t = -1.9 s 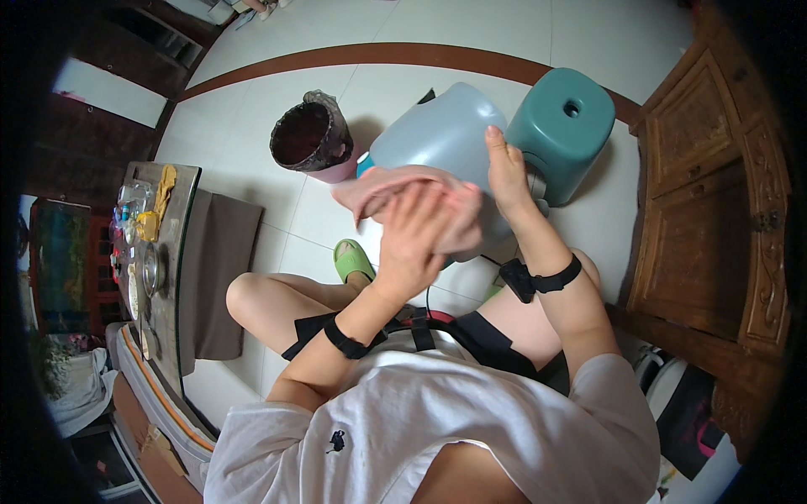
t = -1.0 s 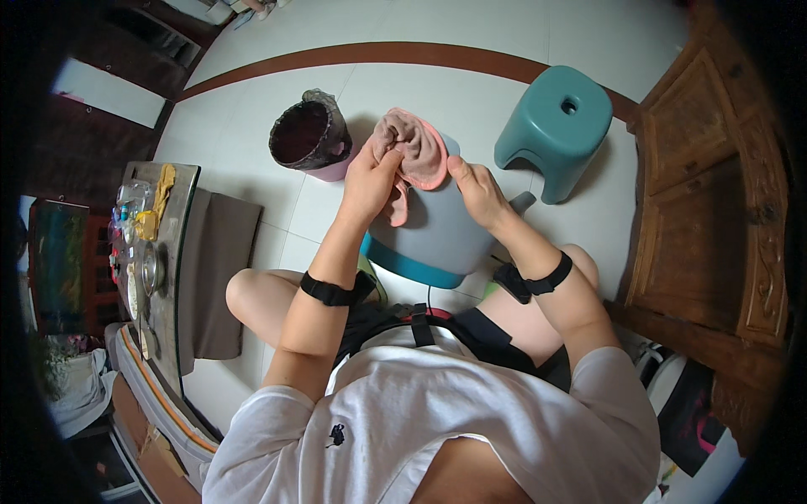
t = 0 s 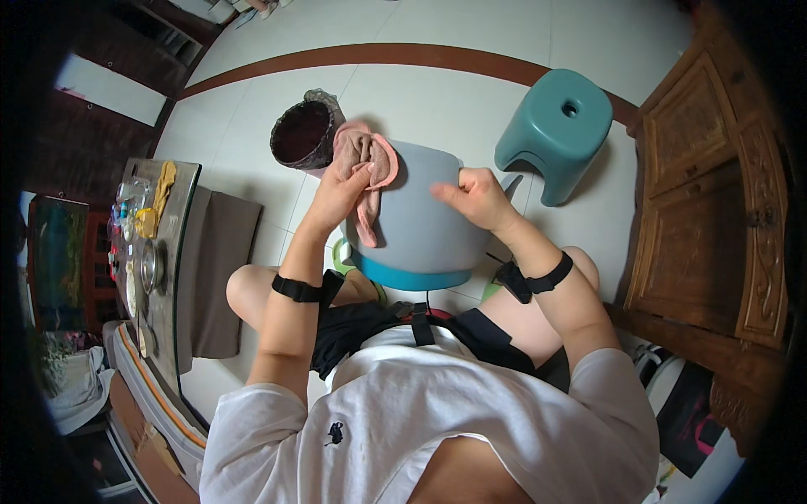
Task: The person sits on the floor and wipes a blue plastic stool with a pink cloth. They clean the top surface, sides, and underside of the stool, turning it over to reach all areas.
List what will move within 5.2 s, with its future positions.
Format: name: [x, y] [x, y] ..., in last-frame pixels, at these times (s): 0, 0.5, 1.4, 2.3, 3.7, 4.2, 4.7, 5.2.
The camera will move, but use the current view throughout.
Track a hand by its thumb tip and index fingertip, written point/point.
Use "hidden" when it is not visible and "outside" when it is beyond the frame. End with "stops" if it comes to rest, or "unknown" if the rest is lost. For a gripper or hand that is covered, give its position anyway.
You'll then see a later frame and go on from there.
gray-blue plastic stool with teal seat: [414, 214] [444, 191] [451, 183] [415, 210] [417, 218] [438, 176] [443, 173] [432, 179]
pink cloth: [366, 166] [414, 182] [397, 179] [308, 160] [414, 158] [398, 209] [402, 194] [415, 174]
left hand: [371, 165]/[377, 152] [433, 234]/[444, 192] [390, 192]/[383, 153] [309, 149]/[329, 144] [450, 196]/[459, 144] [404, 236]/[391, 191] [414, 232]/[420, 183] [438, 209]/[447, 158]
right hand: [434, 185]/[444, 196] [473, 132]/[471, 146] [482, 130]/[495, 154] [513, 120]/[505, 127] [470, 145]/[444, 162] [504, 119]/[474, 126] [520, 117]/[501, 117] [501, 121]/[476, 130]

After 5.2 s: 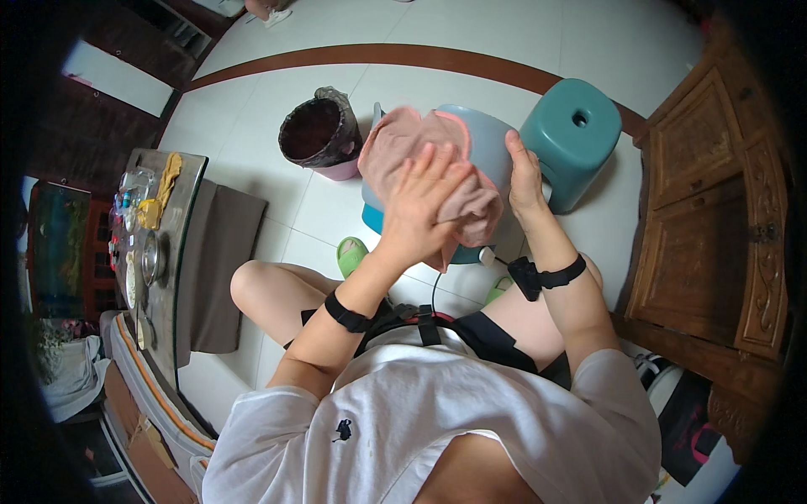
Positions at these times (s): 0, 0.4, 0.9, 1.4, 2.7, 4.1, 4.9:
gray-blue plastic stool with teal seat: [444, 183] [442, 174] [440, 179] [443, 184] [451, 151] [444, 216] [456, 226]
pink cloth: [429, 176] [356, 193] [346, 165] [348, 166] [375, 166] [384, 210] [386, 222]
left hand: [449, 212]/[462, 162] [344, 177]/[348, 170] [336, 156]/[343, 142] [341, 160]/[358, 159] [368, 177]/[358, 151] [409, 226]/[401, 192] [404, 221]/[390, 206]
right hand: [515, 128]/[489, 136] [541, 125]/[515, 118] [545, 123]/[513, 122] [541, 126]/[512, 131] [559, 119]/[529, 110] [493, 218]/[474, 209] [510, 249]/[488, 245]

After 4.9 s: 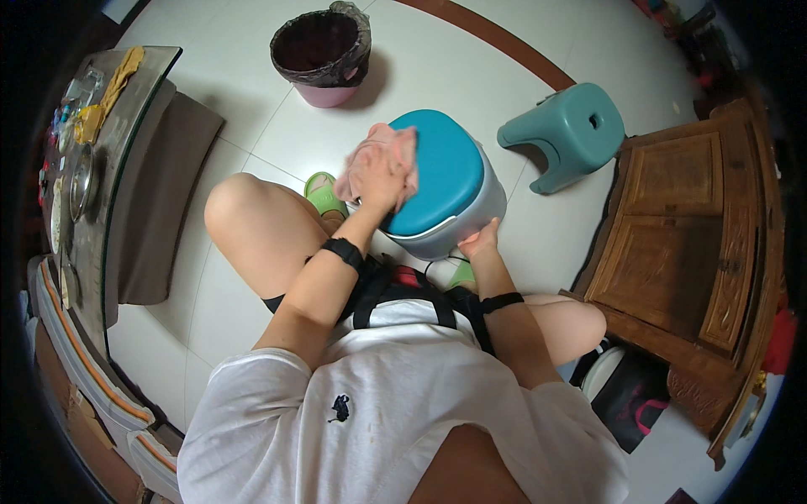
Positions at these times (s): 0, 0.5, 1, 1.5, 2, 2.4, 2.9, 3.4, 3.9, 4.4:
gray-blue plastic stool with teal seat: [444, 183] [437, 195] [431, 196] [451, 176] [472, 176] [455, 196] [450, 190] [445, 205] [461, 202] [457, 206]
pink cloth: [381, 164] [407, 146] [426, 161] [386, 179] [422, 164] [392, 155] [450, 208] [381, 230] [410, 236] [407, 234]
left hand: [405, 166]/[388, 147] [425, 153]/[412, 131] [445, 181]/[447, 154] [374, 162]/[367, 166] [414, 160]/[420, 163] [388, 152]/[388, 148] [433, 194]/[443, 198] [381, 193]/[397, 212] [404, 191]/[413, 215] [395, 221]/[402, 230]
right hand: [497, 216]/[473, 208] [502, 207]/[478, 197] [509, 207]/[485, 195] [526, 197]/[506, 191] [447, 195]/[461, 211] [405, 250]/[415, 243] [464, 204]/[451, 184] [384, 229]/[384, 221] [405, 225]/[397, 215] [409, 226]/[403, 218]

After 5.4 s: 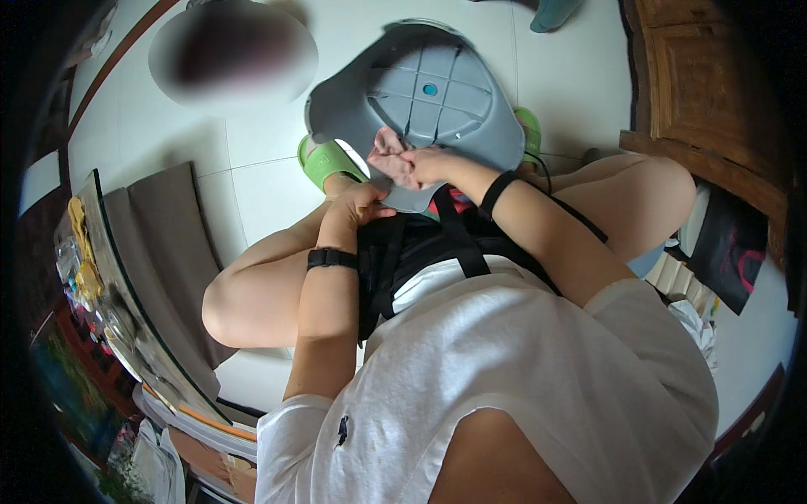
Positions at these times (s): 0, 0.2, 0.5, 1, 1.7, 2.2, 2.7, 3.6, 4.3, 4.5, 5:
gray-blue plastic stool with teal seat: [420, 111] [438, 105] [434, 95] [444, 91] [446, 89] [449, 85] [451, 81] [456, 90] [442, 96] [454, 98] [447, 90]
pink cloth: [391, 157] [411, 142] [401, 154] [437, 141] [436, 152] [436, 150] [435, 150] [432, 146] [466, 112] [469, 135] [446, 144]
left hand: [385, 191]/[389, 189] [398, 184]/[401, 183] [405, 178]/[412, 178] [416, 172]/[420, 173] [430, 164]/[439, 164] [435, 162]/[442, 166] [440, 149]/[447, 154] [426, 167]/[436, 164] [417, 183]/[425, 176] [423, 178]/[431, 173] [427, 176]/[434, 175]
right hand: [412, 180]/[403, 158] [426, 163]/[420, 140] [420, 183]/[415, 171] [447, 162]/[446, 150] [438, 154]/[443, 150] [433, 149]/[446, 150] [441, 157]/[444, 149] [437, 157]/[429, 142] [447, 127]/[466, 116] [475, 162]/[478, 155] [466, 162]/[445, 150]

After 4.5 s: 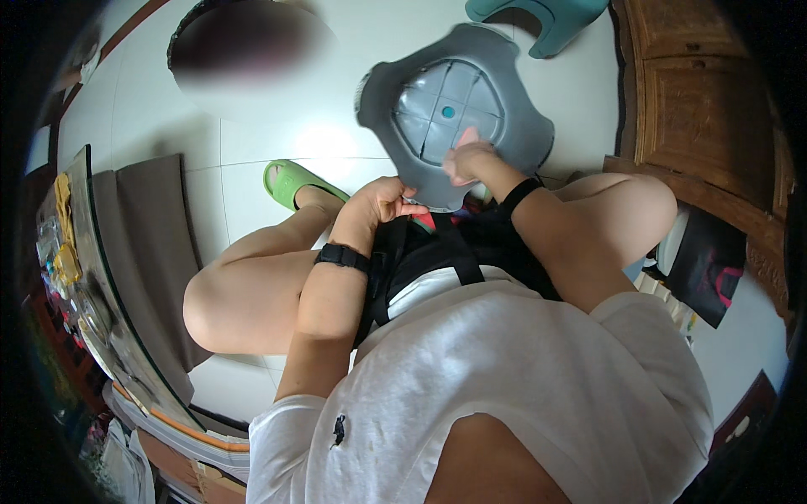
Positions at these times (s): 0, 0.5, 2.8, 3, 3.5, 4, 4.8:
gray-blue plastic stool with teal seat: [454, 113] [448, 106] [446, 102] [446, 113] [463, 110] [453, 103] [450, 93]
pink cloth: [463, 151] [441, 158] [430, 136] [399, 146] [426, 148] [454, 141] [453, 146]
left hand: [417, 189]/[425, 185] [421, 187]/[427, 187] [402, 166]/[387, 150] [391, 172]/[370, 151] [399, 162]/[376, 136] [389, 151]/[369, 124] [372, 128]/[363, 97]
right hand: [467, 178]/[470, 171] [460, 176]/[440, 163] [425, 162]/[414, 151] [415, 170]/[399, 154] [421, 161]/[415, 150] [449, 154]/[445, 150] [453, 163]/[453, 153]

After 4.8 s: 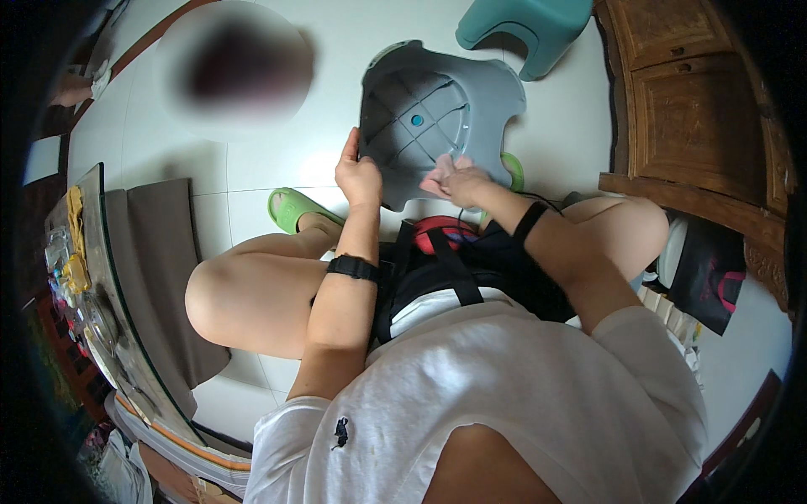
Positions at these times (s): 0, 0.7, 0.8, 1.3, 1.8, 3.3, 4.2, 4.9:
gray-blue plastic stool with teal seat: [436, 123] [456, 135] [462, 137] [441, 124] [467, 137] [475, 140] stops
pink cloth: [444, 175] [446, 198] [446, 199] [481, 158] [453, 176] [486, 167] [494, 166] [477, 204]
left hand: [364, 162]/[355, 132] [375, 158]/[373, 124] [380, 155]/[382, 120] [365, 152]/[358, 119] [403, 156]/[396, 126] [405, 166]/[405, 135] [410, 164]/[407, 132] [408, 167]/[401, 135]
right hand: [445, 191]/[444, 182] [462, 207]/[449, 202] [463, 200]/[452, 195] [502, 170]/[487, 168] [462, 194]/[454, 186] [488, 176]/[487, 163] [491, 185]/[489, 174] [492, 218]/[477, 211]

